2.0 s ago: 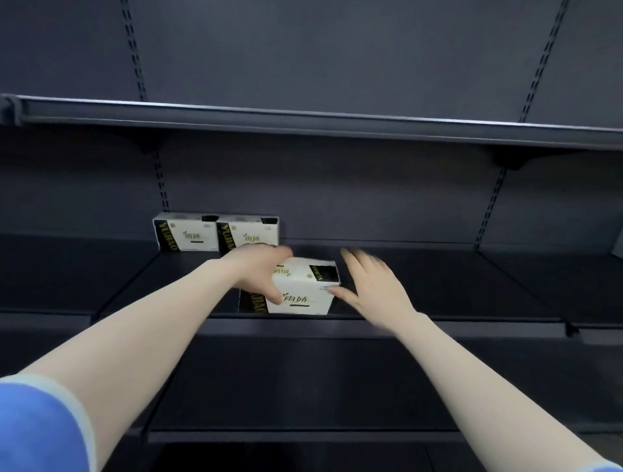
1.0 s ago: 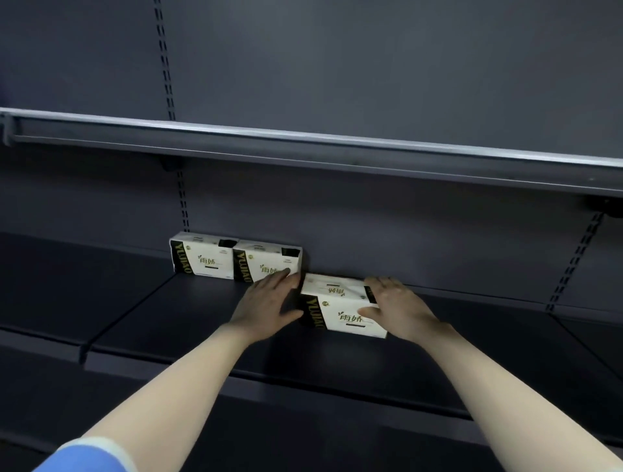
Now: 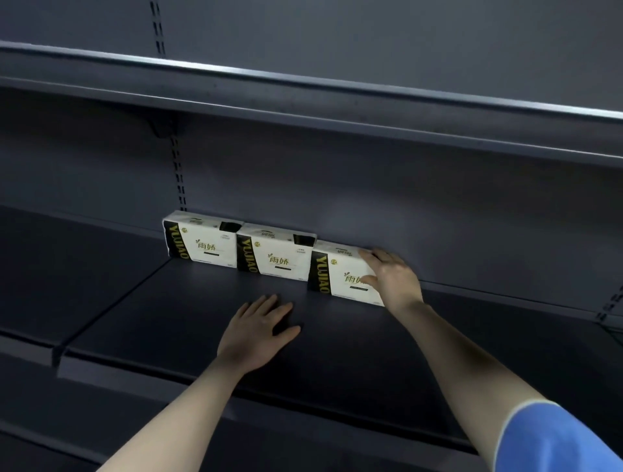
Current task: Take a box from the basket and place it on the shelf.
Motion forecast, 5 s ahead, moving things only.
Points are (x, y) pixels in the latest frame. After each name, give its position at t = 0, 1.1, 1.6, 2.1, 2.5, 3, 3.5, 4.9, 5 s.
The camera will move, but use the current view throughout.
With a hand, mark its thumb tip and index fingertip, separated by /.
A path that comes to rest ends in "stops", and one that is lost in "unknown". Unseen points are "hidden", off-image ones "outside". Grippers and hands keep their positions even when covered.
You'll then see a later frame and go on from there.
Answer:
left hand: (301, 323)/(292, 297) (296, 320)/(289, 295) (240, 407)/(233, 354) outside outside outside outside outside outside
right hand: (363, 279)/(362, 249) (364, 314)/(379, 278) (375, 435)/(392, 405) outside outside outside outside outside outside

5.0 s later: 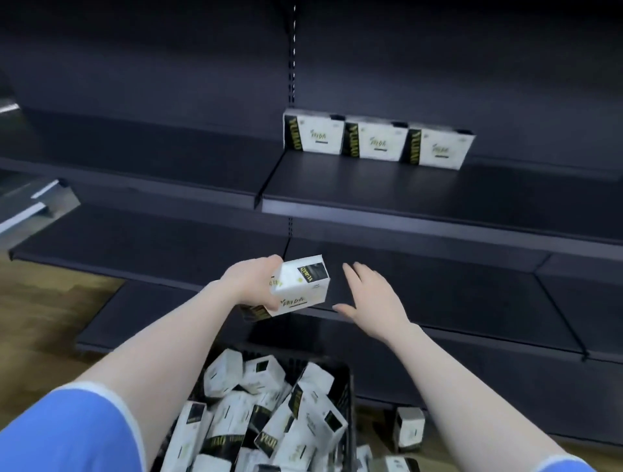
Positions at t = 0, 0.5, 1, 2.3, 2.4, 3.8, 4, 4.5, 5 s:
white and black tissue box: (287, 288) (385, 242) (511, 207) (540, 174) (537, 172) (502, 151) (509, 150) stops
left hand: (276, 304)/(272, 277) (377, 258)/(373, 224) (501, 223)/(503, 186) (497, 179)/(472, 160) (479, 187)/(458, 174) (486, 180)/(455, 172) (472, 184)/(454, 172) (478, 198)/(459, 184) (358, 252)/(345, 221)
right hand: (332, 299)/(345, 256) (437, 253)/(455, 200) (563, 217)/(588, 156) (554, 179)/(558, 150) (549, 175)/(553, 146) (509, 157)/(519, 127) (516, 153)/(538, 118) (534, 188)/(534, 174) (433, 244)/(440, 227)

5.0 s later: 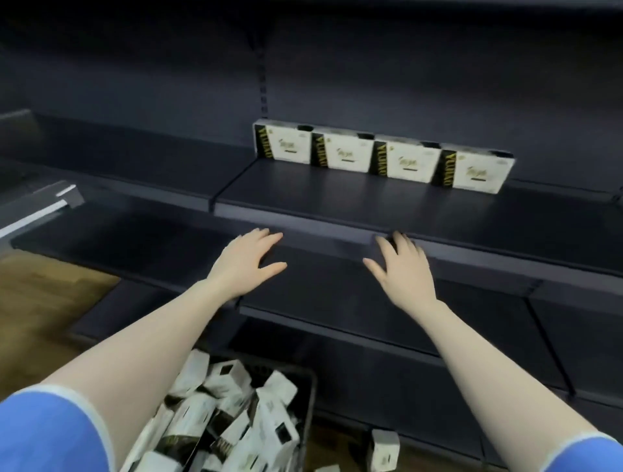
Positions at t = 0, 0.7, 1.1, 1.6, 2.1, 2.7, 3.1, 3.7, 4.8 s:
white and black tissue box: (190, 373) (190, 373) (190, 373) (190, 373) (190, 378) (187, 391) (192, 385) (204, 365) (287, 226)
left hand: (285, 261)/(280, 229) (190, 347)/(186, 316) (172, 378)/(160, 352) (161, 396)/(177, 362) (173, 394)/(185, 361) (175, 399)/(189, 370) (180, 397)/(188, 374) (195, 375)/(199, 352) (282, 235)/(280, 203)
right hand: (366, 258)/(381, 241) (267, 352)/(279, 332) (247, 377)/(259, 359) (233, 399)/(247, 384) (229, 393)/(243, 381) (227, 400)/(240, 384) (230, 409)/(245, 388) (249, 385)/(267, 356) (364, 242)/(391, 193)

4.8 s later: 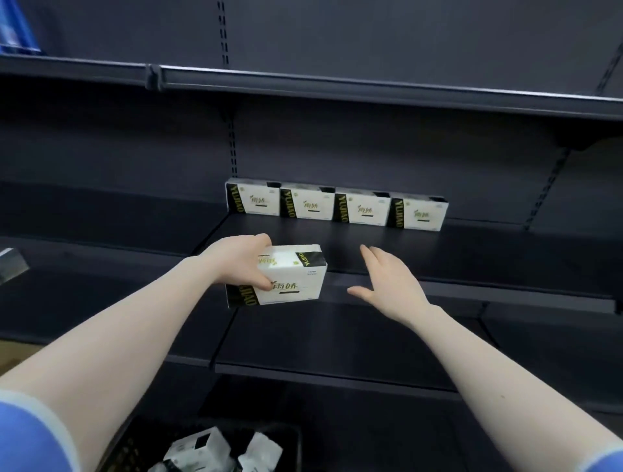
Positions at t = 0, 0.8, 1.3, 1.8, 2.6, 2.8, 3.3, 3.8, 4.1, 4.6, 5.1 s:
white and black tissue box: (277, 275) (461, 240) (472, 239) (492, 232) (473, 217) (469, 214) (470, 214) (479, 214) stops
left hand: (273, 284)/(268, 255) (466, 245)/(453, 223) (476, 243)/(466, 222) (462, 234)/(433, 216) (426, 236)/(410, 226) (425, 236)/(410, 226) (425, 236)/(410, 226) (423, 237)/(409, 229) (434, 249)/(419, 235) (384, 270)/(370, 246) (241, 328)/(227, 290)
right hand: (346, 283)/(362, 239) (497, 236)/(499, 200) (483, 241)/(476, 212) (501, 234)/(498, 214) (481, 217)/(477, 196) (477, 215)/(474, 194) (476, 220)/(480, 194) (473, 238)/(474, 223) (473, 247)/(472, 230) (436, 266)/(441, 248) (336, 314)/(348, 284)

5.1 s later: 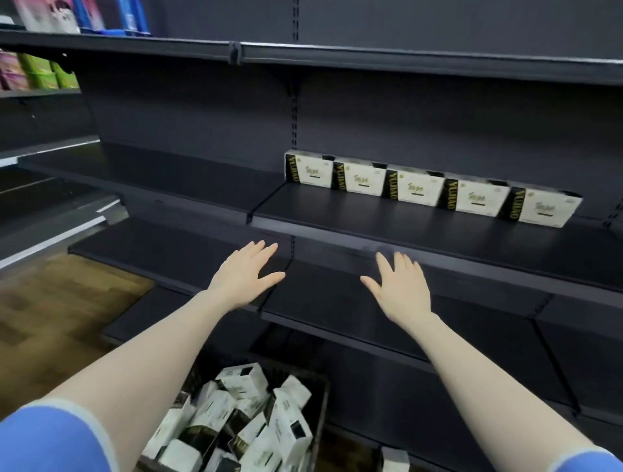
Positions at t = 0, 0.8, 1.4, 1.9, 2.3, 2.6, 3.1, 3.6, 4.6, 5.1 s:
white and black tissue box: (168, 425) (168, 425) (168, 425) (168, 425) (169, 414) (170, 418) (195, 407) (196, 408) (223, 306) (233, 259)
left hand: (282, 269)/(274, 239) (229, 313)/(223, 293) (228, 340)/(226, 327) (199, 377)/(193, 370) (187, 409)/(175, 383) (186, 419)/(167, 396) (196, 413)/(202, 387) (184, 417)/(196, 389) (215, 314)/(230, 296) (233, 270)/(249, 250)
right hand: (365, 273)/(381, 250) (286, 321)/(300, 304) (289, 360)/(305, 347) (248, 391)/(266, 380) (236, 405)/(254, 395) (240, 399)/(257, 389) (240, 401)/(256, 389) (238, 404)/(253, 391) (239, 319)/(259, 293) (242, 270)/(260, 236)

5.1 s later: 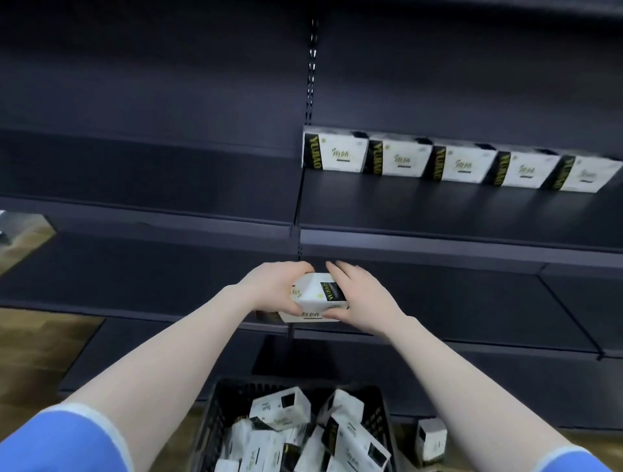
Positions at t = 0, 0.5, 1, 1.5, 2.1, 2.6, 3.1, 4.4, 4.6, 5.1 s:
white and black tissue box: (307, 297) (332, 245) (361, 200) (350, 183) (331, 156) (332, 156) (331, 156) hidden hidden hidden
left hand: (305, 310)/(314, 277) (334, 256)/(341, 217) (303, 220)/(286, 178) (296, 201)/(283, 185) (292, 199)/(283, 181) (292, 199)/(283, 181) (292, 199)/(283, 182) (265, 408)/(252, 382) (271, 425)/(256, 402) (269, 424)/(268, 395)
right hand: (319, 309)/(327, 256) (346, 253)/(346, 218) (376, 203)/(384, 170) (366, 190)/(367, 164) (345, 160)/(347, 138) (347, 161)/(349, 143) (344, 153)/(359, 127) (325, 396)/(331, 378) (330, 410)/(336, 394) (331, 419)/(337, 402)

